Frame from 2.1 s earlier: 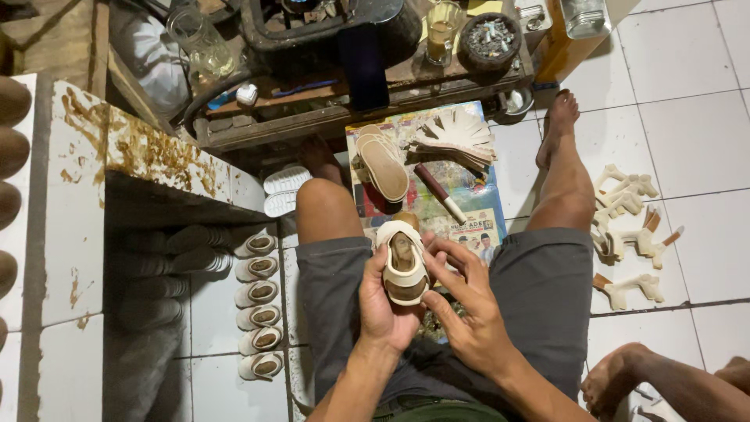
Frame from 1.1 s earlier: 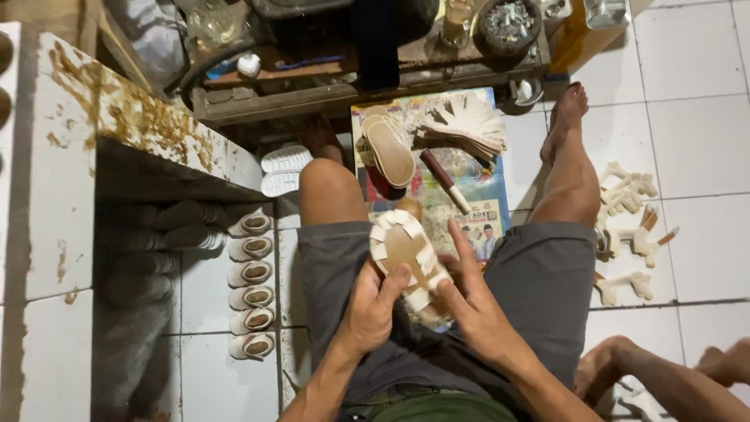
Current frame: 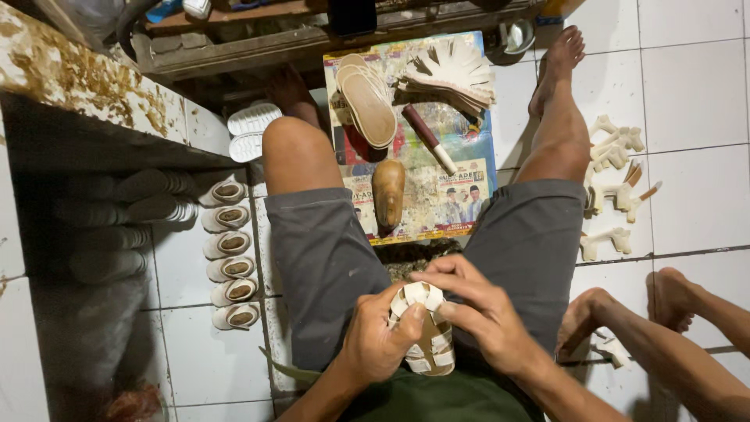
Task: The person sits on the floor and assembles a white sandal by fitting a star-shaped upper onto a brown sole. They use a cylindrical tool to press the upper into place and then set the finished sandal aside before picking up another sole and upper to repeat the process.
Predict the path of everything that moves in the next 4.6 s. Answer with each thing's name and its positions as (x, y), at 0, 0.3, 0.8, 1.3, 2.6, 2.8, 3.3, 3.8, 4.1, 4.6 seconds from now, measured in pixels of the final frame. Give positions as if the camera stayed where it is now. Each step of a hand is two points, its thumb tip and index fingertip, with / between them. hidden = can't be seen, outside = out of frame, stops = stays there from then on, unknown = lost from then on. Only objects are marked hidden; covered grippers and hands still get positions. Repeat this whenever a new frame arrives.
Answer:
white sandal on a wooden last: (423, 328) (429, 330) (429, 305) (312, 220) (311, 162) (319, 159) (323, 164) (322, 166) (333, 167) (321, 168)
metal cylindrical tool with maroon sleeve: (429, 138) (429, 138) (429, 138) (428, 136) (364, 189) (355, 198) (341, 196) (357, 194) (345, 190) (360, 208)
left hand: (419, 306)/(422, 299) (432, 311)/(431, 299) (421, 311)/(427, 265) (267, 217)/(286, 164) (299, 137)/(292, 111) (309, 140)/(302, 114) (314, 142)/(306, 116) (314, 146)/(310, 121) (319, 145)/(313, 121) (308, 145)/(301, 120)
right hand: (443, 311)/(418, 280) (447, 311)/(434, 299) (452, 248)/(434, 231) (424, 146)/(427, 132) (381, 195)/(362, 170) (378, 207)/(361, 186) (373, 203)/(350, 184) (376, 206)/(361, 182) (377, 209)/(365, 184) (377, 218)/(367, 194)

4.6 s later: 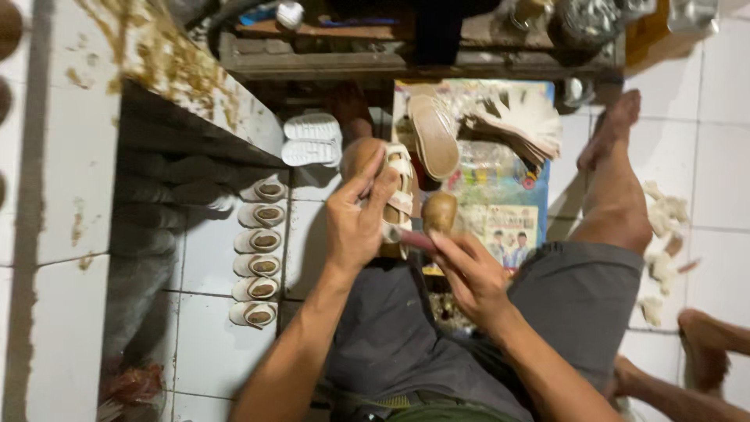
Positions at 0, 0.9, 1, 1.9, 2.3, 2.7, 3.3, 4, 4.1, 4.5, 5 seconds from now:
white sandal on a wooden last: (397, 199) (398, 203) (400, 202) (394, 200) (392, 217) (394, 218) (396, 222) (394, 225) (394, 225) (386, 208) (399, 193)
metal cylindrical tool with maroon sleeve: (427, 244) (461, 203) (440, 201) (461, 199) (465, 202) (423, 212) (459, 212) (448, 220) (457, 217) (464, 211) (465, 198)
left hand: (393, 176)/(384, 148) (395, 178)/(389, 152) (397, 178)/(392, 152) (384, 176)/(376, 144) (413, 240)/(399, 143) (417, 235)/(420, 169) (412, 239)/(417, 181) (413, 243)/(421, 180) (407, 244)/(416, 183) (409, 234)/(403, 156) (414, 224)/(419, 158)
right hand: (438, 256)/(435, 231) (469, 219)/(469, 192) (452, 219)/(453, 193) (464, 219)/(464, 193) (464, 219)/(463, 187) (436, 225)/(431, 196) (459, 225)/(456, 196) (448, 229)/(446, 204) (454, 229)/(452, 202) (463, 216)/(461, 193) (462, 209)/(460, 180)

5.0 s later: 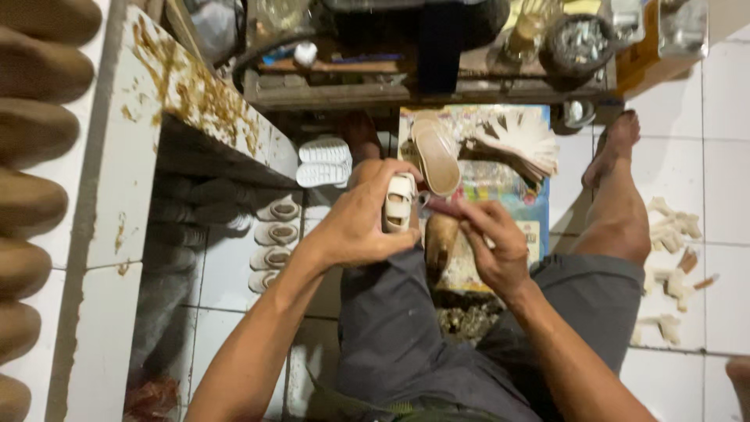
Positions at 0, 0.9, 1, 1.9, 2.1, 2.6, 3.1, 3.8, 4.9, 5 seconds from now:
white sandal on a wooden last: (398, 209) (403, 219) (407, 215) (404, 229) (413, 238) (411, 235) (407, 231) (421, 259) (407, 257) (404, 255)
metal cylindrical tool with maroon sleeve: (456, 212) (454, 232) (416, 238) (454, 227) (442, 238) (444, 234) (455, 249) (471, 209) (471, 284) (481, 281)
left hand: (412, 236)/(416, 178) (417, 248)/(419, 183) (419, 251)/(422, 182) (417, 250)/(419, 195) (425, 258)/(428, 204) (422, 259)/(428, 202) (417, 254)/(421, 195) (421, 234)/(431, 224) (401, 223)/(412, 228) (400, 222)/(413, 227)
right hand: (458, 223)/(454, 196) (453, 239)/(450, 215) (442, 245)/(437, 223) (456, 234)/(453, 208) (458, 245)/(454, 221) (449, 249)/(448, 223) (465, 257)/(463, 233) (475, 241)/(474, 215) (477, 290)/(469, 267) (484, 296)/(479, 270)

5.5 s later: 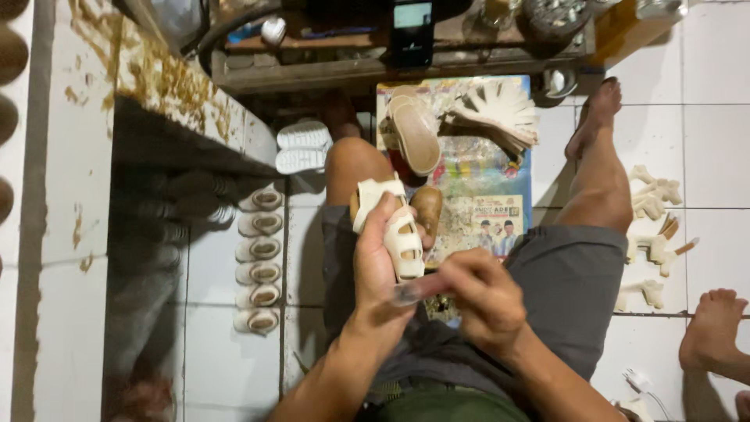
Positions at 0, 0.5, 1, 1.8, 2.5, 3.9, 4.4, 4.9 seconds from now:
white sandal on a wooden last: (390, 229) (387, 225) (344, 201) (349, 202) (356, 204) (362, 207) stops
metal cylindrical tool with maroon sleeve: (434, 284) (433, 269) (460, 227) (417, 229) (390, 212) (396, 193) (387, 191) (413, 188)
left hand: (384, 197)/(402, 210) (382, 200)/(404, 210) (331, 175)/(320, 158) (344, 174)/(327, 153) (347, 174)/(334, 153) (350, 173)/(341, 151) (352, 173)/(339, 149) (353, 182)/(345, 161)
right hand: (447, 285)/(443, 266) (445, 277)/(440, 256) (461, 243)/(457, 217) (424, 234)/(411, 209) (403, 223)/(393, 198) (412, 211)/(404, 184) (406, 206)/(397, 180) (419, 197)/(407, 171)

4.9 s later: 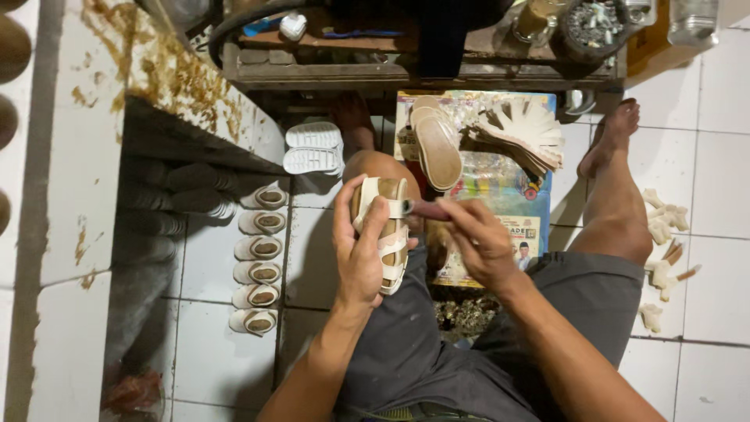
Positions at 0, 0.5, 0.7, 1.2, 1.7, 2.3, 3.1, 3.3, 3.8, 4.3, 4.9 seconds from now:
white sandal on a wooden last: (384, 233) (385, 232) (387, 232) (434, 295) (470, 269) (466, 283) (424, 251) (435, 251) (439, 248) (408, 249) (401, 258)
metal cylindrical tool with maroon sleeve: (439, 212) (459, 208) (427, 212) (485, 250) (551, 331) (514, 356) (497, 213) (491, 210) stops
left hand: (379, 204)/(369, 179) (379, 202)/(371, 175) (386, 207)/(375, 177) (465, 284)/(462, 229) (399, 215)/(503, 218) (416, 216)/(490, 249) (394, 222)/(442, 201) (415, 225)/(462, 212) (418, 215)/(463, 220) (370, 254)/(423, 227) (383, 273)/(379, 228)
right hand: (444, 221)/(436, 195) (467, 220)/(461, 193) (441, 231)/(437, 203) (486, 272)/(476, 275) (494, 308)/(509, 276) (498, 314)/(515, 301) (489, 221)/(487, 206) (485, 215)/(500, 185) (478, 220)/(501, 192) (489, 208)/(515, 182) (472, 284)/(475, 257)

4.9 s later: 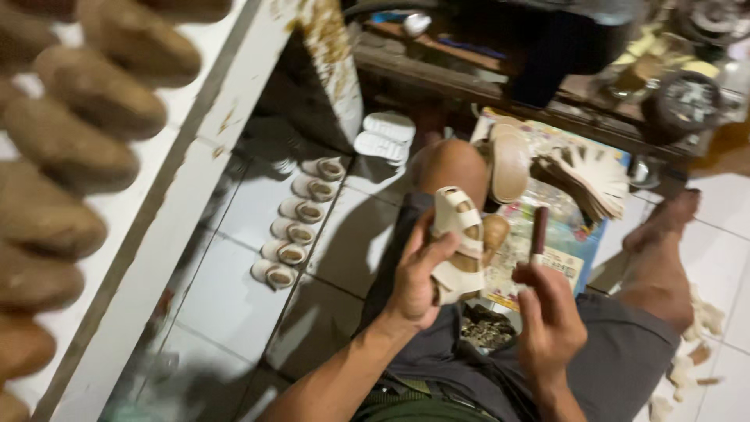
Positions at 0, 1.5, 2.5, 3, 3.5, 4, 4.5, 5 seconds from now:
white sandal on a wooden last: (458, 245) (273, 301) (271, 247) (271, 247) hidden hidden hidden hidden
left hand: (452, 241)/(454, 206) (243, 287)/(258, 267) (319, 122)/(311, 133) (317, 140)/(311, 149) (525, 149)/(521, 125) (523, 169)/(518, 123) (528, 163)/(532, 116) (525, 150)/(512, 130)
right hand: (521, 286)/(530, 263) (553, 272)/(550, 264) (551, 285)/(551, 276) (550, 267)/(552, 256) (511, 253)/(516, 239) (530, 247)/(530, 234) (531, 246)/(529, 234) (538, 229)/(535, 217)

